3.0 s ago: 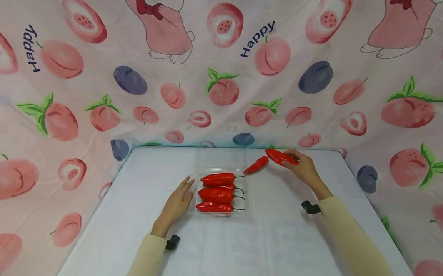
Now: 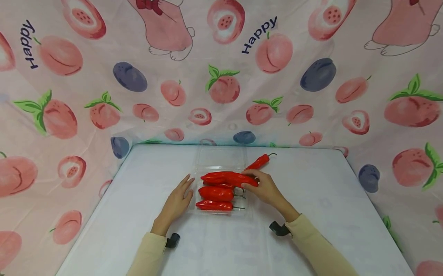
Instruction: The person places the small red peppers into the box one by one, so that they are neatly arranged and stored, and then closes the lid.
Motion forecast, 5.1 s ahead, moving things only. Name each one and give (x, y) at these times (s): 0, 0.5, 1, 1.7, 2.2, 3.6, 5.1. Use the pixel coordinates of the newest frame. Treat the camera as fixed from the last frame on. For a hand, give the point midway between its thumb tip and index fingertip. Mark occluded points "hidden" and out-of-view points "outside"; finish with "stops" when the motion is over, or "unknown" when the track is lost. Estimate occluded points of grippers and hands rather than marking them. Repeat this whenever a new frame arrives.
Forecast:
small red pepper: (239, 179) (230, 179) (224, 180) (222, 183) stops
right hand: (243, 179) (235, 179) (230, 180) (229, 182) (230, 183) (238, 175) (262, 160)

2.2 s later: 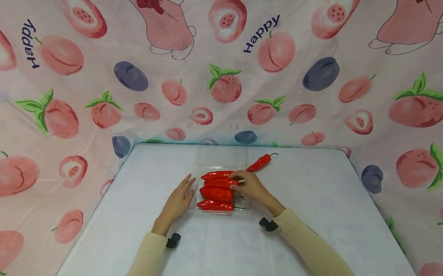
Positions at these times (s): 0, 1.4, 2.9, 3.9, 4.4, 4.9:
right hand: (231, 183) (239, 175) (264, 160) stops

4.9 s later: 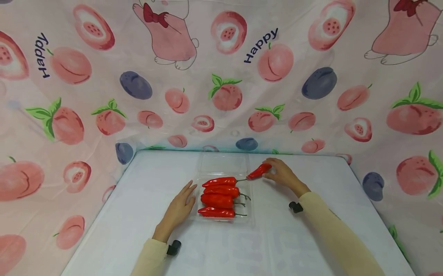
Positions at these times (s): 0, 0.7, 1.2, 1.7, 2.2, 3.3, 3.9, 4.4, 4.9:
small red pepper: (260, 171) (260, 172) (262, 176) (264, 176) (267, 177) (271, 180) (266, 183) (257, 185) (248, 187)
right hand: (264, 169) (263, 172) (266, 174) (270, 176) (272, 176) (276, 180) (271, 182) (262, 184) (251, 186)

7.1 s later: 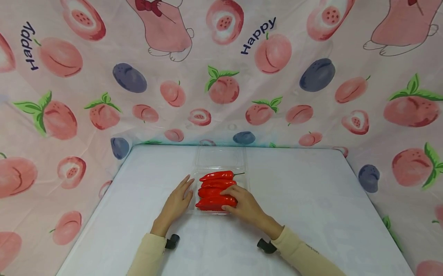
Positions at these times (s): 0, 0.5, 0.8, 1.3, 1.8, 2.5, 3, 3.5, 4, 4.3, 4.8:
right hand: (223, 201) (222, 204) (224, 204) (234, 188) (244, 174) (249, 161) (251, 157) (248, 159) stops

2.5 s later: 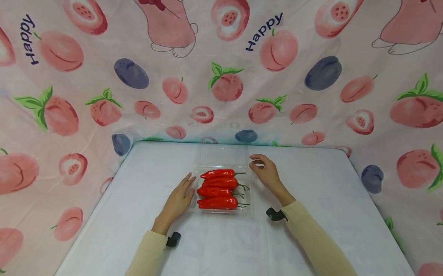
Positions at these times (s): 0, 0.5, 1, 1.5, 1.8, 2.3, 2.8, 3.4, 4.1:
right hand: (252, 160) (253, 156) (250, 157) (248, 158) (248, 158) (249, 155) (251, 153) (251, 149) (252, 148)

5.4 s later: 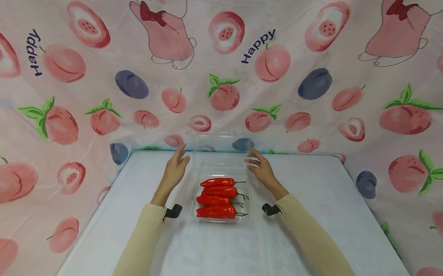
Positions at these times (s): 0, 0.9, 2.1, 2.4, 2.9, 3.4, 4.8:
left hand: (190, 149) (193, 141) (190, 151) (188, 153) (190, 158) (190, 162) (196, 174)
right hand: (250, 156) (248, 155) (255, 150) (254, 153) (255, 159) (257, 165) (254, 178)

